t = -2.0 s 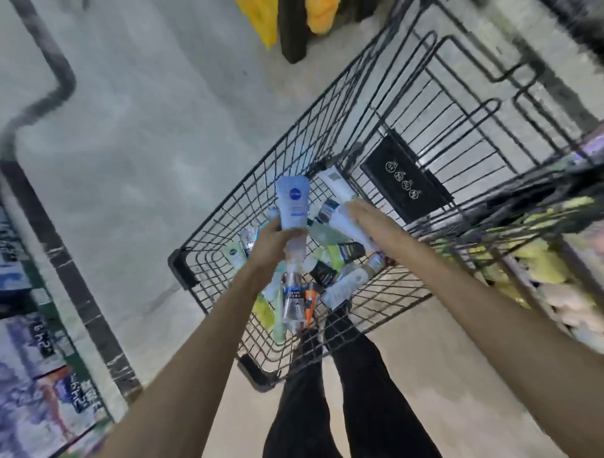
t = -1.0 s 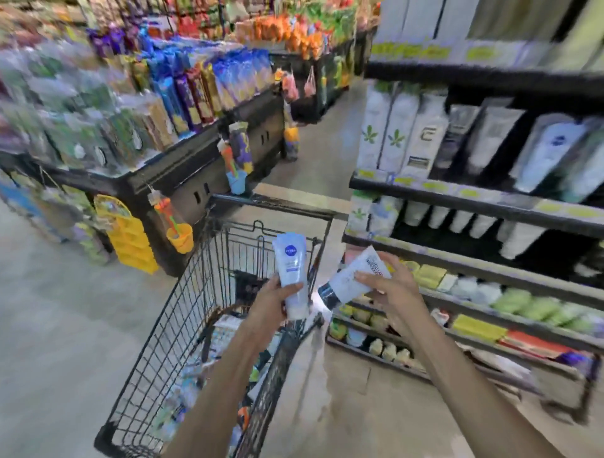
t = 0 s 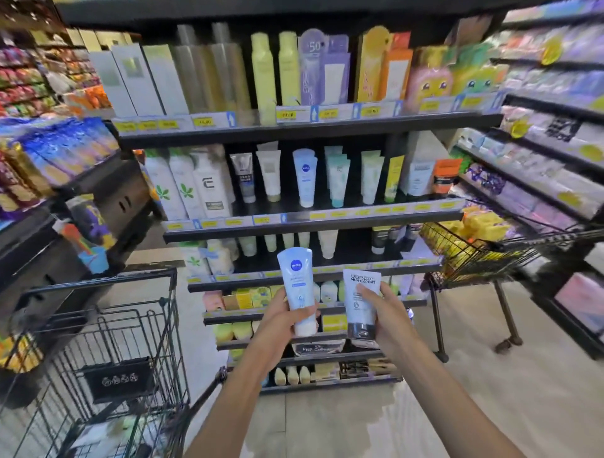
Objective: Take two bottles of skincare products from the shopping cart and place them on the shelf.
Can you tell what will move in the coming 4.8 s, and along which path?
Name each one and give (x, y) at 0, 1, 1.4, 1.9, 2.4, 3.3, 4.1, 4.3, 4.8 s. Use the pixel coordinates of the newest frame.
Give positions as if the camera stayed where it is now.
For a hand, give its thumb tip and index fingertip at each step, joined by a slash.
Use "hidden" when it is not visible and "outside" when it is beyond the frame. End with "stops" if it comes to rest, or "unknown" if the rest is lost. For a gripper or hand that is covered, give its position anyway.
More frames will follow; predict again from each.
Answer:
light blue Nivea tube: (298, 285) (299, 170) (304, 182) stops
pale L'Oreal Men Expert tube with dark cap: (361, 302) (358, 218) (365, 215) (366, 220) (391, 211) (430, 173) (427, 182) stops
left hand: (315, 312)/(307, 290) (312, 184)/(299, 173) (315, 200)/(303, 191) (315, 206)/(300, 196) (327, 204)/(316, 196) (370, 215)/(360, 213) (371, 215)/(361, 211) (371, 216)/(362, 207) (333, 227)/(318, 213)
right hand: (356, 288)/(357, 282) (348, 216)/(356, 205) (356, 212)/(364, 202) (356, 218)/(364, 207) (388, 205)/(389, 198) (430, 173)/(434, 163) (430, 184)/(434, 171) (437, 180)/(444, 164) (371, 207)/(366, 190)

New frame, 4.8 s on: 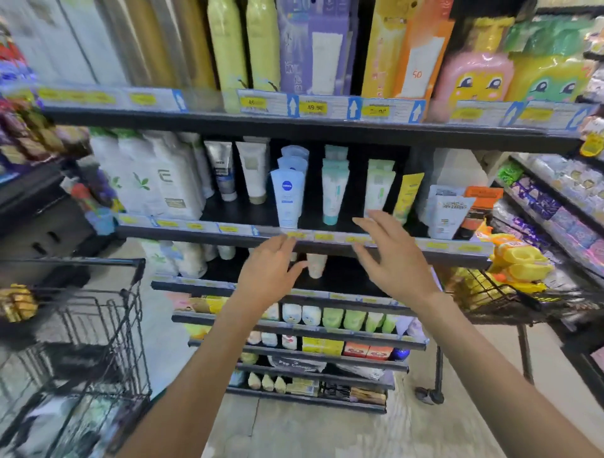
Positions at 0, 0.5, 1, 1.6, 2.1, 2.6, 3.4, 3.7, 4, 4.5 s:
silver Nivea Men tube: hidden hidden hidden outside outside outside outside outside outside (195, 397)
white tube with gold cap: hidden hidden (55, 406) (55, 406) (48, 406) (49, 408) outside (18, 365) (114, 360) (288, 380)
left hand: (305, 260)/(293, 236) (4, 419)/outside outside outside outside outside outside outside outside/(5, 396) (220, 421)/(212, 381)
right hand: (358, 246)/(358, 220) (78, 373)/(81, 335) outside (8, 408)/(19, 401) (40, 418)/(58, 401) (39, 418)/(60, 405) outside outside (55, 420)/(91, 381) (255, 438)/(277, 389)

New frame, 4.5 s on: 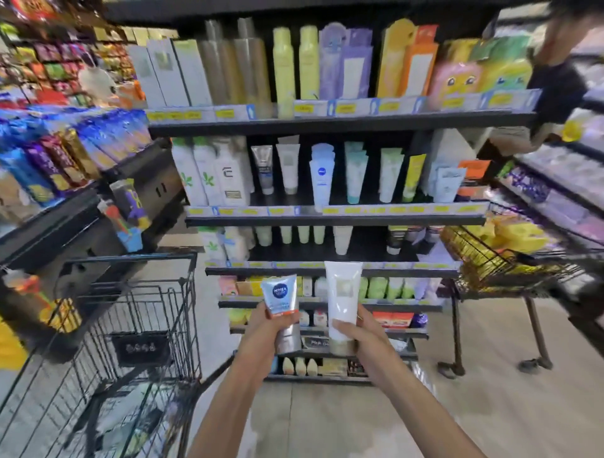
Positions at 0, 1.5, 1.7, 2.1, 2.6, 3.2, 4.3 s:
silver Nivea Men tube: (282, 310) (425, 254) (426, 248) (419, 238) (416, 236) (414, 232) (418, 245)
white tube with gold cap: (343, 302) (472, 260) (465, 252) (456, 254) (457, 254) (458, 254) (484, 235)
left hand: (303, 322)/(289, 304) (443, 261)/(425, 256) (442, 251)/(425, 248) (434, 240)/(416, 238) (429, 243)/(410, 237) (426, 241)/(408, 237) (419, 238)/(401, 229)
right hand: (331, 326)/(337, 306) (467, 270)/(468, 264) (463, 260)/(463, 257) (457, 263)/(458, 257) (458, 263)/(459, 255) (456, 263)/(457, 256) (487, 247)/(479, 231)

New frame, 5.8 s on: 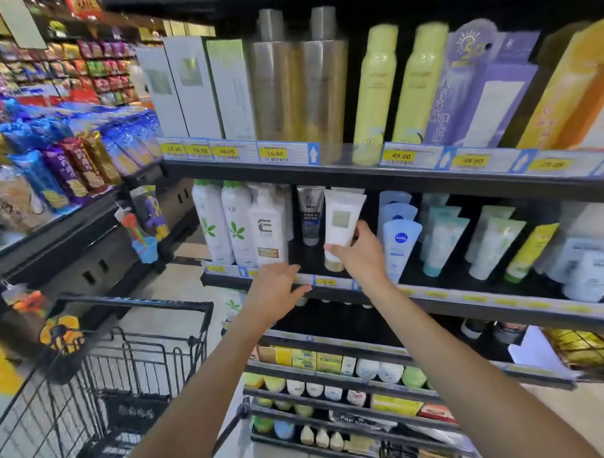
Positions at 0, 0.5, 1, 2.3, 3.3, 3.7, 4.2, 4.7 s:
green and black tube with white cap: hidden hidden hidden hidden outside outside outside (56, 428)
left hand: (309, 284)/(297, 263) (303, 284)/(296, 274) (304, 283)/(297, 271) outside outside outside outside outside
right hand: (328, 246)/(344, 226) (321, 258)/(348, 244) (329, 249)/(354, 237) (149, 436)/(162, 391) outside outside outside (45, 449)/(67, 435)

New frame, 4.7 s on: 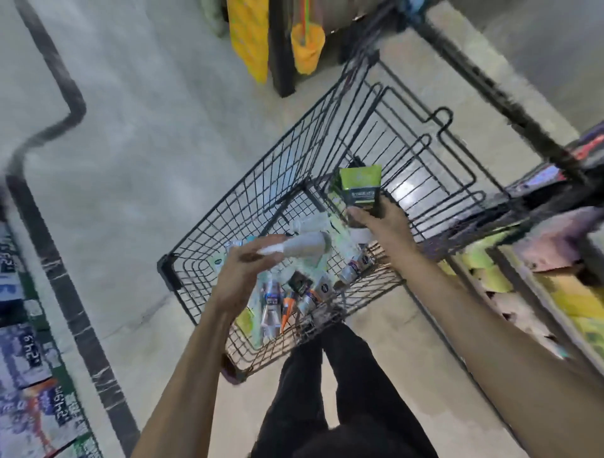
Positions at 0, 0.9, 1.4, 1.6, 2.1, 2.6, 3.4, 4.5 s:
white tube with gold cap: (296, 246) (531, 386) outside outside hidden hidden outside hidden
green and black tube with white cap: (361, 194) outside hidden hidden hidden hidden hidden hidden
left hand: (280, 260)/(285, 244) outside unknown
right hand: (348, 208)/(356, 202) outside unknown

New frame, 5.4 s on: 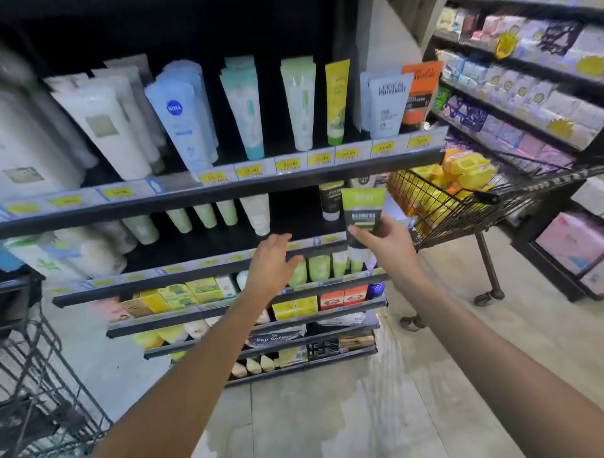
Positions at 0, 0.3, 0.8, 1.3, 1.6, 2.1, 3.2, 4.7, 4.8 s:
green and black tube with white cap: (362, 220) (358, 218) (339, 205) (338, 207) (339, 208) (334, 200) hidden hidden hidden
left hand: (300, 255)/(287, 233) (298, 255)/(288, 236) (295, 252)/(287, 238) (295, 253)/(286, 243) (293, 255)/(285, 237) (230, 302)/(215, 292) outside outside outside
right hand: (351, 229)/(356, 222) (347, 224)/(355, 216) (329, 211)/(337, 204) (330, 214)/(337, 204) (332, 215)/(340, 207) (292, 264)/(301, 235) outside outside outside

